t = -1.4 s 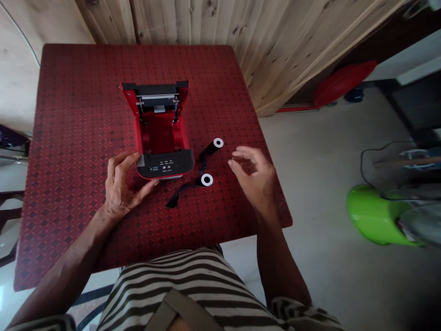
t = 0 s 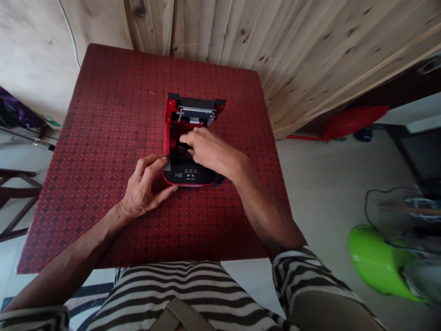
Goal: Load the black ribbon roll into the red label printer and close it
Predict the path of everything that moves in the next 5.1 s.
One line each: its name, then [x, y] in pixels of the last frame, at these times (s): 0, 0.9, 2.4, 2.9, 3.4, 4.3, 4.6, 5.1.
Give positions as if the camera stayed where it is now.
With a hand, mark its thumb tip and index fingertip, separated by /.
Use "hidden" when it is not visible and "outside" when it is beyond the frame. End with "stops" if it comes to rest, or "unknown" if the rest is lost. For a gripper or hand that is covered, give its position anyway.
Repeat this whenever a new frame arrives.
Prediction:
black ribbon roll with white core: [186, 149] [189, 157] hidden hidden [188, 150] [183, 147] [215, 150] [225, 206]
left hand: [176, 186]/[168, 159] [187, 127]/[192, 106] [173, 185]/[173, 162] [178, 187]/[172, 163] [176, 184]/[169, 163] [175, 186]/[169, 163] [175, 185]/[169, 162] [175, 183]/[170, 159]
right hand: [191, 146]/[182, 152] [202, 170]/[196, 177] [212, 184]/[215, 159] [212, 184]/[215, 159] [224, 170]/[221, 153] [186, 149]/[179, 147] [215, 158]/[210, 145] [219, 210]/[211, 196]

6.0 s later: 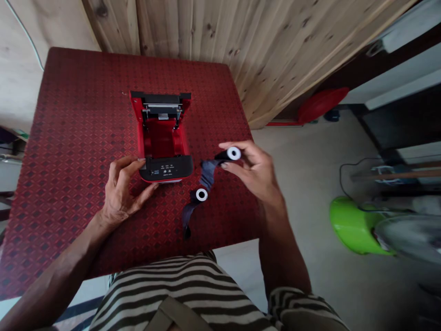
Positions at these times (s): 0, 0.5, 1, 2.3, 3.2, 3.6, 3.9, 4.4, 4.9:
black ribbon roll with white core: [231, 154] [163, 141] [164, 149] hidden hidden hidden hidden [161, 147] [159, 146]
left hand: [156, 183]/[146, 160] [156, 185]/[144, 162] [156, 185]/[144, 162] [148, 170]/[160, 147] [153, 183]/[147, 167] [153, 184]/[145, 165] stops
right hand: [220, 164]/[223, 149] [165, 146]/[160, 141] [165, 148]/[161, 150] [174, 170]/[165, 171] [194, 147]/[187, 155] [193, 149]/[195, 167] [192, 149]/[194, 166] [187, 143]/[180, 142] [162, 141]/[156, 144]

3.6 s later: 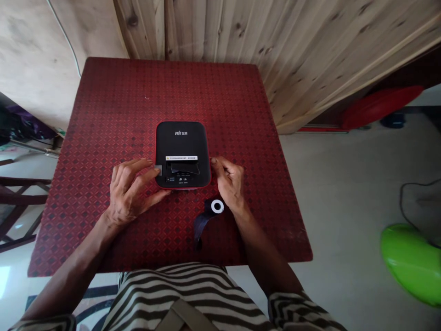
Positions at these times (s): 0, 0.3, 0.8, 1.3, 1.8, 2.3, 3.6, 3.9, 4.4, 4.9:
black ribbon roll with white core: [215, 207] [215, 207] [215, 207] [215, 207] [215, 207] [215, 207] [184, 151] [178, 153] [180, 155] [177, 160]
black ribbon roll with white core: hidden hidden [178, 153] [176, 151] [200, 145] [228, 158] hidden hidden hidden [229, 159]
left hand: [167, 190]/[161, 172] [166, 188]/[159, 171] [168, 190]/[160, 170] [168, 190]/[159, 170] [168, 189]/[159, 169] [168, 189]/[159, 168] [167, 192]/[160, 170] [168, 191]/[160, 169] [169, 190]/[160, 169] [164, 124]/[151, 84]
right hand: [211, 158]/[212, 176] [210, 158]/[210, 174] [205, 151]/[198, 150] [180, 146]/[173, 149] [202, 155]/[196, 144] [226, 166]/[227, 155] [189, 159]/[180, 152] [186, 153]/[176, 155] [185, 151]/[176, 156] [187, 172]/[179, 172]

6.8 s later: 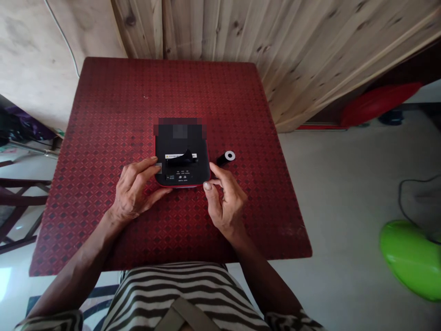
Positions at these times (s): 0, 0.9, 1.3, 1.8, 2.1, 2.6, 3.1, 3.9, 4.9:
black ribbon roll with white core: hidden hidden [179, 155] [176, 149] [178, 152] [214, 194] [202, 205] stops
black ribbon roll with white core: [227, 157] [227, 157] [227, 157] [227, 157] [227, 157] [227, 157] [227, 157] [234, 157] [178, 152]
right hand: [206, 184]/[207, 165] [206, 180]/[206, 163] [212, 172]/[209, 158] [182, 147]/[177, 151] [183, 152]/[177, 151] [213, 204]/[203, 185] [205, 212]/[197, 197] [229, 164]/[225, 151] [184, 148]/[175, 152]

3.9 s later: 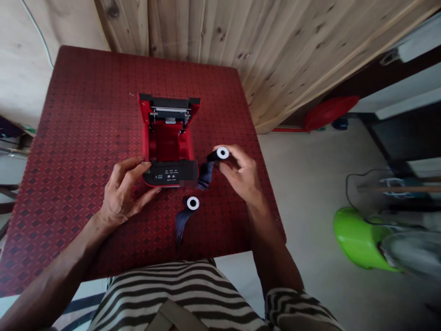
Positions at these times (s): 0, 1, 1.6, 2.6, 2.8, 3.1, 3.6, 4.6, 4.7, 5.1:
black ribbon roll with white core: [220, 154] [166, 150] [165, 155] hidden hidden hidden hidden [162, 149] stops
left hand: [157, 187]/[152, 164] [157, 189]/[149, 164] [151, 112]/[139, 74] [166, 194]/[165, 152] [161, 190]/[154, 158] [157, 188]/[148, 166] stops
right hand: [216, 161]/[211, 149] [172, 146]/[163, 151] [173, 163]/[164, 170] [183, 175]/[175, 170] [212, 157]/[201, 156] [197, 156]/[188, 161] [195, 157]/[188, 164] [167, 140]/[160, 142] [166, 140]/[158, 142] [167, 143]/[159, 143]

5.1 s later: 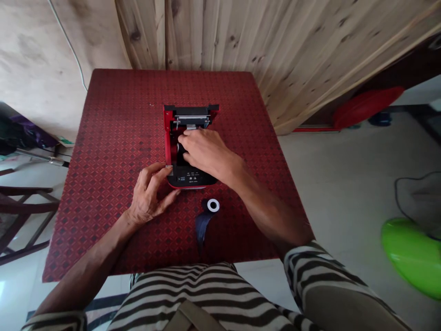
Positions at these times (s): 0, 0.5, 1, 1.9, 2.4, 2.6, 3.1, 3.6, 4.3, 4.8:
black ribbon roll with white core: [211, 205] [211, 205] [211, 205] [205, 155] [185, 155] [188, 155] [186, 161] [190, 159] hidden hidden
black ribbon roll with white core: [184, 152] [251, 147] [240, 161] stops
left hand: [177, 189]/[172, 167] [178, 189]/[172, 166] [179, 190]/[173, 166] [178, 191]/[172, 168] [178, 192]/[171, 168] [178, 191]/[171, 168] [167, 166]/[154, 132] [186, 140]/[189, 128] [186, 179]/[189, 162] [179, 193]/[174, 171]
right hand: [187, 148]/[180, 148] [242, 159]/[245, 148] [243, 173]/[247, 157] [210, 167]/[204, 157] [194, 149]/[188, 155] [191, 152]/[186, 155] [196, 168]/[182, 161] [201, 175]/[190, 175] [200, 176]/[189, 175] [223, 180]/[217, 170]

